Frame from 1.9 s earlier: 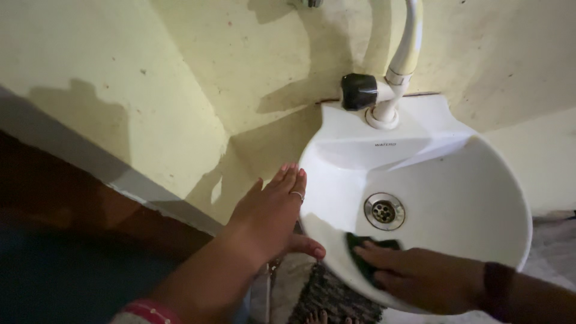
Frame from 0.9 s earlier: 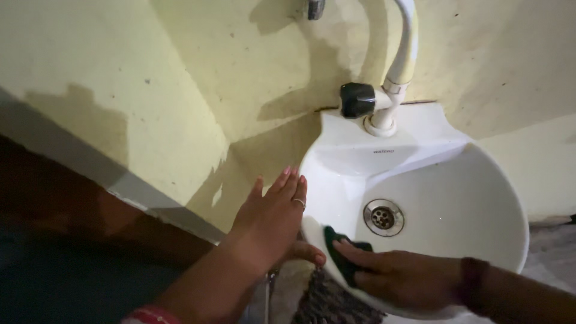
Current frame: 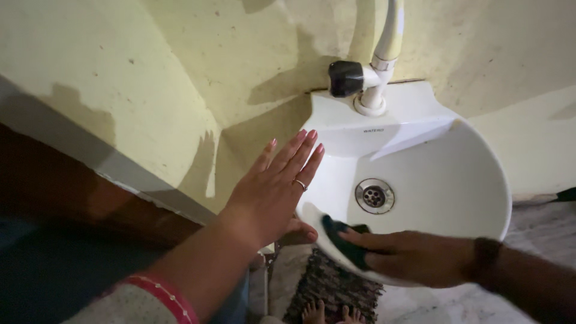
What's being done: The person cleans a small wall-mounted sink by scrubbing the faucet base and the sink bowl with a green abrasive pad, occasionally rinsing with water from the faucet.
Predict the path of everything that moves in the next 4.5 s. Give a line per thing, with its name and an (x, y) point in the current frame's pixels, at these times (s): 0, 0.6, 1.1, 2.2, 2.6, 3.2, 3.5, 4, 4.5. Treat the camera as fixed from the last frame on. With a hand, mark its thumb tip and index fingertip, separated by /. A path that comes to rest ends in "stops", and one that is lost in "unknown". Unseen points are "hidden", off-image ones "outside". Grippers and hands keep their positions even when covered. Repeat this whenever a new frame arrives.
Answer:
green scouring pad: (347, 240) (344, 238) (427, 190) (364, 244) (424, 190) (416, 229) (400, 187) (445, 133) (427, 112)
left hand: (316, 239)/(322, 146) (310, 241)/(327, 149) (317, 241)/(330, 151) (304, 252)/(314, 140) (306, 245)/(307, 130) (304, 245)/(306, 131) (304, 244)/(303, 134) (308, 243)/(300, 145) (311, 237)/(298, 147)
right hand: (365, 262)/(341, 238) (366, 265)/(353, 247) (429, 223)/(419, 195) (373, 261)/(382, 253) (441, 219)/(451, 200) (449, 229)/(413, 229) (433, 213)/(406, 202) (453, 151)/(427, 137) (430, 112)/(426, 118)

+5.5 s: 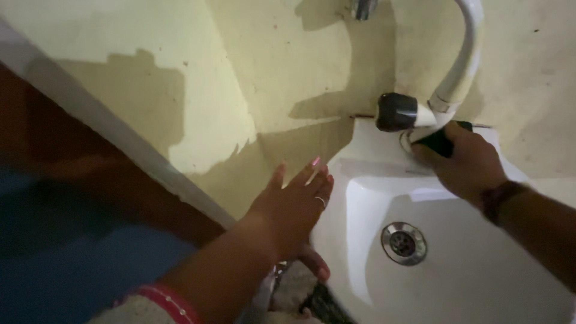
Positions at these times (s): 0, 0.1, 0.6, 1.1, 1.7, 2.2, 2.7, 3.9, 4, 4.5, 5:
green scouring pad: (439, 140) (437, 141) (447, 147) (421, 139) (437, 147) (401, 162) (407, 151) (402, 185) (407, 192) (498, 162) (458, 127)
right hand: (414, 156)/(435, 153) (409, 145)/(435, 145) (416, 145)/(441, 144) (396, 171)/(392, 159) (398, 160)/(397, 142) (409, 196)/(398, 141) (415, 180)/(402, 135) (429, 206)/(403, 160) (442, 211)/(407, 164) (499, 154)/(502, 177) (438, 147)/(436, 135)

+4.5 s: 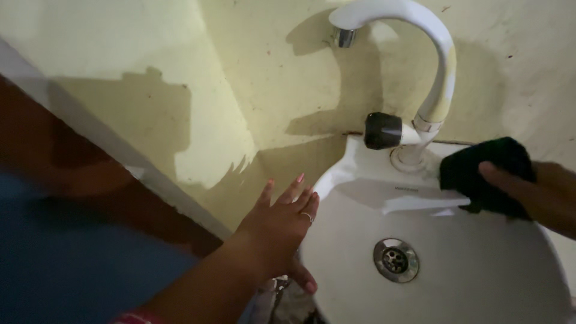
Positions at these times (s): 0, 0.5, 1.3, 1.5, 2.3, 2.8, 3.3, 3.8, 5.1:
green scouring pad: (484, 177) (445, 143) (441, 162) (436, 172) (412, 242) (457, 241) (432, 243) (431, 251) (458, 218)
white curved faucet spout: (429, 22) (429, 22) (429, 22) (429, 22) (429, 22) (429, 22) (435, 20) (502, 72) (549, 54)
left hand: (309, 297)/(313, 194) (312, 298)/(317, 193) (316, 301)/(316, 195) (314, 301)/(318, 194) (310, 297)/(315, 191) (379, 164)/(333, 120) (426, 39)/outside (526, 93)/(445, 146) (381, 142)/(382, 174)
right hand: (484, 169)/(491, 191) (426, 162)/(425, 151) (429, 182)/(441, 165) (429, 187)/(443, 153) (420, 247)/(406, 229) (483, 216)/(436, 202) (470, 218)/(431, 223) (451, 206)/(402, 211) (434, 223)/(447, 228)

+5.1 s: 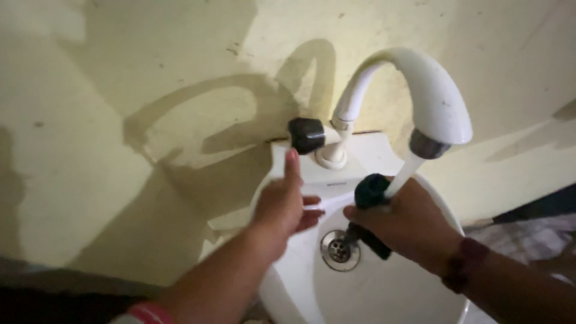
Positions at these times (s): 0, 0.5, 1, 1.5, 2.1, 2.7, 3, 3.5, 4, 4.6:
green scouring pad: (371, 209) (361, 206) (349, 193) (386, 224) (367, 176) (384, 191) (388, 206) (379, 201) (371, 192) (374, 201)
left hand: (291, 153)/(300, 178) (328, 186)/(361, 187) (337, 177)/(374, 178) (303, 126)/(325, 150) (311, 147)/(296, 124) (325, 231)/(313, 149) (330, 208)/(319, 148) (335, 213)/(317, 146) (310, 133)/(270, 130) (293, 128)/(297, 131)
right hand: (353, 220)/(364, 220) (338, 203)/(326, 192) (344, 168)/(341, 189) (339, 181)/(347, 196) (340, 177)/(355, 179) (364, 205)/(381, 205) (358, 218)/(382, 221) (364, 218)/(357, 191) (347, 191)/(363, 195) (367, 221)/(354, 192)

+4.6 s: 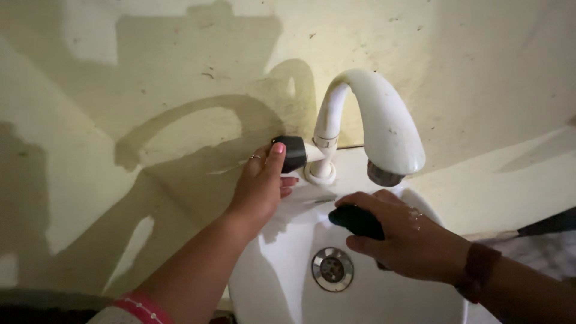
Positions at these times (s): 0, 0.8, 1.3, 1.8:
green scouring pad: (358, 222) (398, 211) (440, 76) hidden
black faucet knob: (289, 154) (300, 149) stops
left hand: (279, 145)/(287, 147) (309, 170)/(307, 187) (295, 182)/(297, 198) (286, 163)/(295, 186)
right hand: (348, 244)/(339, 212) (385, 200)/(416, 194) (455, 97)/(451, 76) unknown

